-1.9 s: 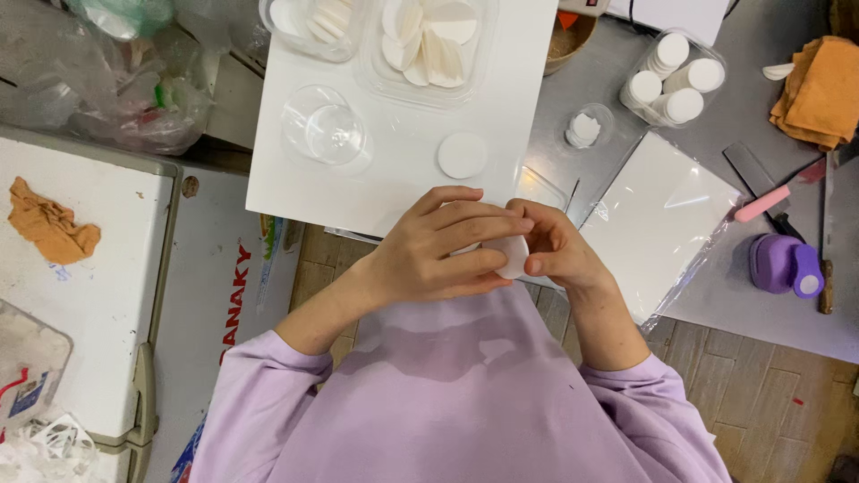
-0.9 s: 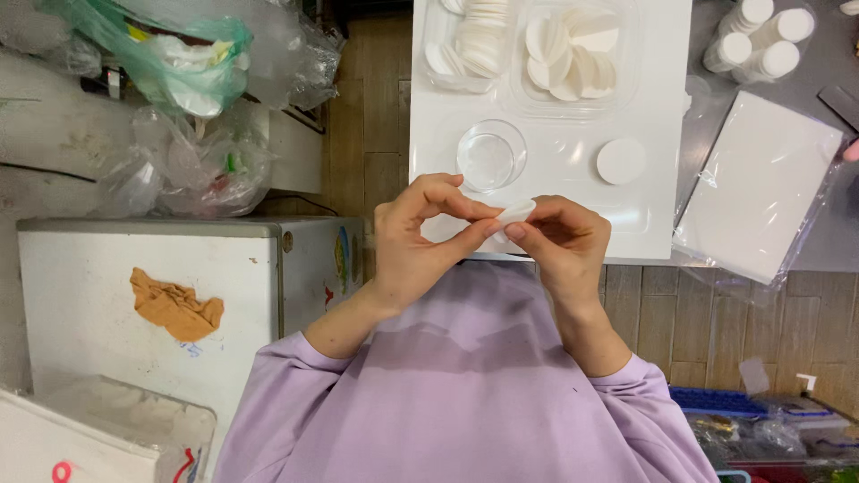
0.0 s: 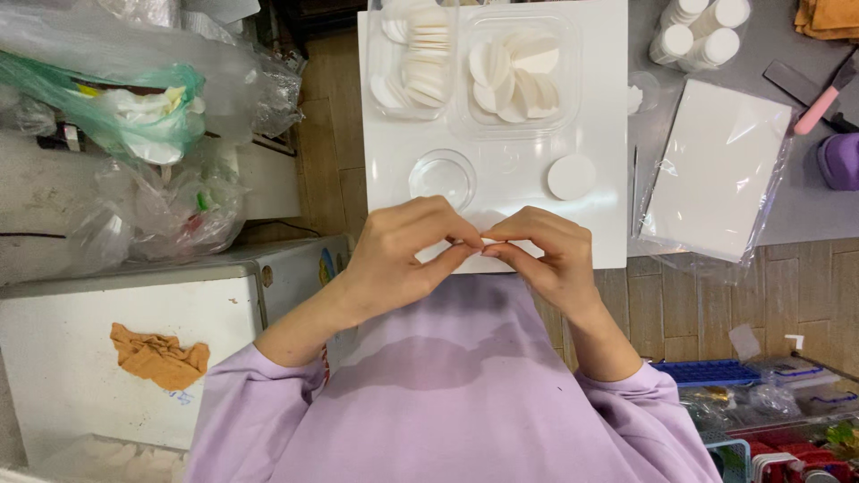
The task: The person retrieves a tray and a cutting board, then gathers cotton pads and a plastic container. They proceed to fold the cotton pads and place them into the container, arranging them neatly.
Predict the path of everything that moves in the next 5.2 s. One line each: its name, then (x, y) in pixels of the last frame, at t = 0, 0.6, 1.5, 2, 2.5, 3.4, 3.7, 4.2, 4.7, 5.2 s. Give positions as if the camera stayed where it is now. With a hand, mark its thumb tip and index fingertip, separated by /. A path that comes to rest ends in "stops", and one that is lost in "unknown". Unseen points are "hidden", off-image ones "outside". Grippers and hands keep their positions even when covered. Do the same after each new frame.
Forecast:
clear square plastic container: (517, 76) (517, 76) (527, 91) stops
bunch of folded white pads: (514, 75) (511, 94) (535, 100) (536, 68) (529, 109) (527, 86) (525, 63) (512, 111) (508, 115) (504, 118)
round white pad: (489, 241) (599, 202) (608, 184) (611, 183) (604, 185) (599, 186) stops
left hand: (472, 240)/(475, 230) (488, 61)/(495, 61) (518, 121)/(556, 79) (528, 88)/(544, 44) (513, 129)/(559, 77) (524, 93)/(549, 57) (515, 80)/(534, 23) (497, 139)/(535, 78) (499, 139)/(522, 105) (490, 141)/(521, 100)
right hand: (487, 248)/(491, 229) (599, 226)/(606, 199) (608, 207)/(609, 182) (616, 203)/(611, 181) (616, 206)/(608, 184) (609, 204)/(603, 181) stops

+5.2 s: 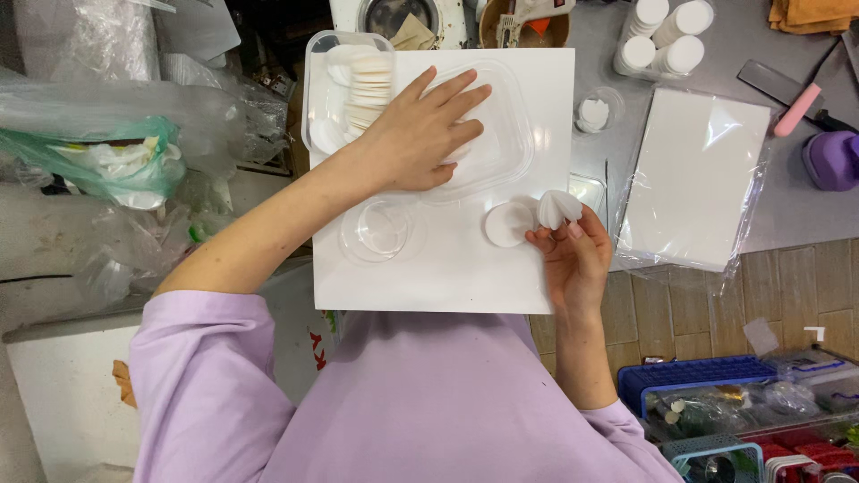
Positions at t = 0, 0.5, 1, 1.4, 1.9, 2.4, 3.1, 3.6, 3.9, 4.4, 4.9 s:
bunch of folded white pads: (459, 150) (457, 152) (457, 147) (446, 123) (452, 150) (454, 141) (438, 139) stops
round white pad: (558, 208) (515, 184) (472, 157) (477, 151) (487, 143) (490, 140) (497, 91) (492, 118) stops
round white pad: hidden hidden hidden hidden hidden hidden hidden (517, 219) (517, 219) (524, 217) (494, 274)
left hand: (449, 172)/(475, 130) (444, 129)/(472, 133) (444, 162)/(462, 126) (432, 157)/(452, 72) (446, 162)/(445, 137) (452, 163)/(470, 104) (453, 163)/(471, 107) (368, 225)/(354, 174) (375, 307)/(368, 280) (403, 334)/(392, 316) (488, 299)/(466, 288)
right hand: (572, 225)/(561, 203) (540, 187)/(523, 163) (490, 165)/(487, 145) (501, 173)/(504, 99) (519, 155)/(479, 113) (500, 152)/(486, 123) (500, 96)/(500, 81) (546, 176)/(555, 146) (507, 254)/(522, 185) (519, 249)/(543, 197) (524, 286)/(496, 230)

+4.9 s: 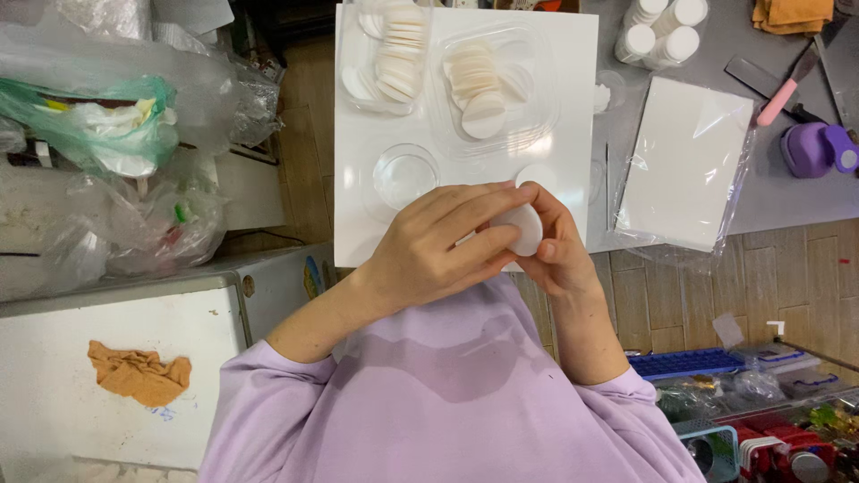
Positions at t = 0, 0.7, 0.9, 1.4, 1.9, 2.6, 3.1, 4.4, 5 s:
round white pad: (519, 229) (516, 234) (509, 227) (506, 207) (500, 208) (492, 214) (485, 218) (516, 98) (511, 77)
left hand: (519, 249)/(502, 234) (507, 248)/(498, 238) (504, 248)/(493, 230) (482, 214)/(481, 204) (479, 215)/(468, 203) (461, 224)/(483, 219) (463, 214)/(467, 223) (440, 182)/(428, 152) (473, 60)/(483, 38)
right hand: (547, 243)/(514, 194) (548, 248)/(512, 210) (542, 244)/(511, 204) (503, 220)/(506, 204) (496, 221)/(499, 207) (479, 226)/(484, 216) (489, 224)/(497, 210) (526, 109)/(532, 98) (519, 94)/(527, 75)

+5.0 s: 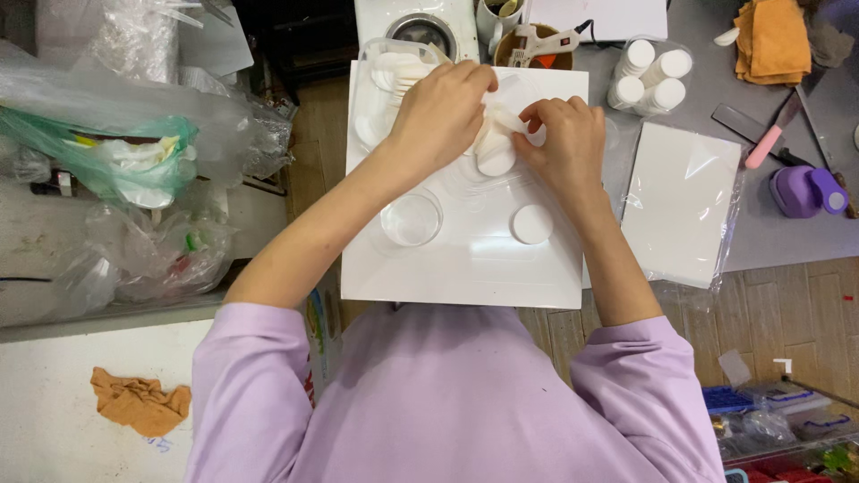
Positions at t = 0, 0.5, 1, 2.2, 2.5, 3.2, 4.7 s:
round white pad: hidden (520, 104) (547, 101) (558, 150) (573, 184) (541, 193) (525, 235)
round white pad: (510, 122) (521, 125) (564, 118) hidden hidden hidden hidden
left hand: (475, 108)/(485, 89) (498, 83)/(512, 71) (543, 84)/(567, 60) (550, 148)/(576, 114) (555, 199)/(586, 140) (538, 205)/(538, 183) (527, 230)/(526, 215)
right hand: (518, 137)/(525, 121) (532, 136)/(539, 125) (569, 130)/(580, 113) (630, 152)/(620, 81) (661, 165)/(617, 108) (543, 197)/(559, 192) (537, 222)/(548, 215)

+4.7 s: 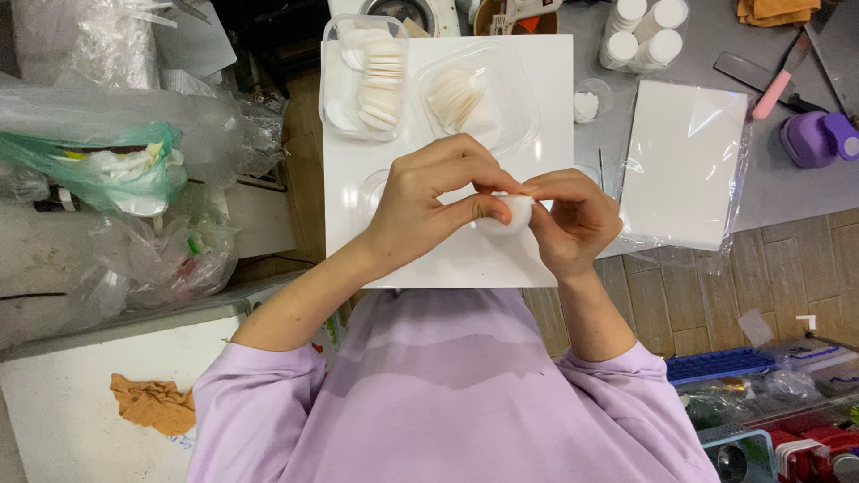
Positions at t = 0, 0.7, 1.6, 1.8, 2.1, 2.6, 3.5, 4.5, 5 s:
round white pad: (506, 212) (488, 136) hidden hidden hidden hidden hidden hidden hidden
round white pad: hidden hidden (525, 203) (525, 203) (525, 203) (527, 199) (493, 249) (482, 214) (458, 225)
left hand: (509, 207)/(508, 191) (466, 131)/(460, 82) (347, 216)/(340, 183) (358, 220)/(353, 189) (339, 245)/(324, 224) (379, 279)/(367, 260) (486, 260)/(473, 253) (457, 229)/(439, 222) (460, 222)/(441, 189)
right hand: (525, 197)/(535, 188) (520, 141)/(516, 136) (521, 67)/(507, 35) (525, 58)/(512, 27) (530, 202)/(544, 156) (521, 222)/(540, 181) (517, 264)/(500, 226) (481, 223)/(486, 219) (458, 234)/(466, 222)

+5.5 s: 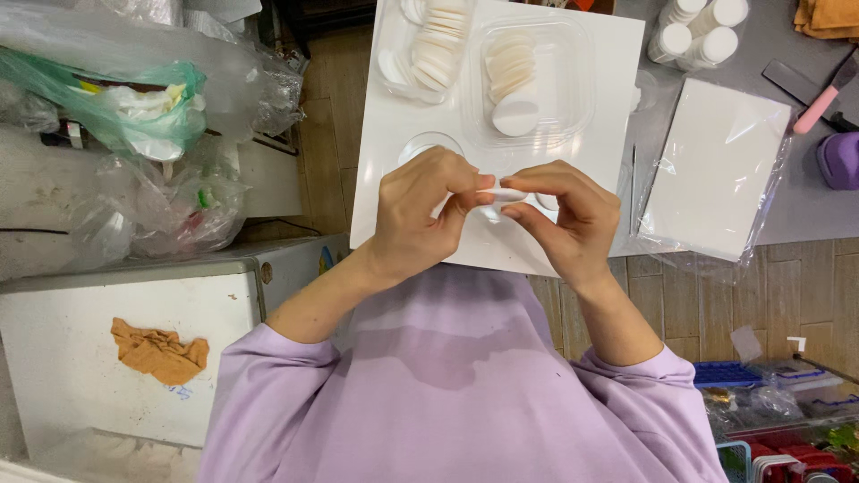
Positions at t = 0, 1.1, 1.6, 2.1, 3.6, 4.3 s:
round white pad: (503, 195) (563, 63) (555, 84) stops
round white pad: hidden (557, 189) (557, 189) (556, 189) (532, 232) (525, 202)
left hand: (486, 185)/(472, 193) (446, 236)/(430, 191) (459, 269)/(460, 249) (486, 276)/(492, 261) (525, 246)/(508, 239) (498, 209)/(493, 189)
right hand: (504, 205)/(514, 184) (566, 51)/(582, 34) (569, 188)/(599, 155) (549, 217)/(563, 168) (553, 251)/(524, 210) (514, 217)/(518, 205)

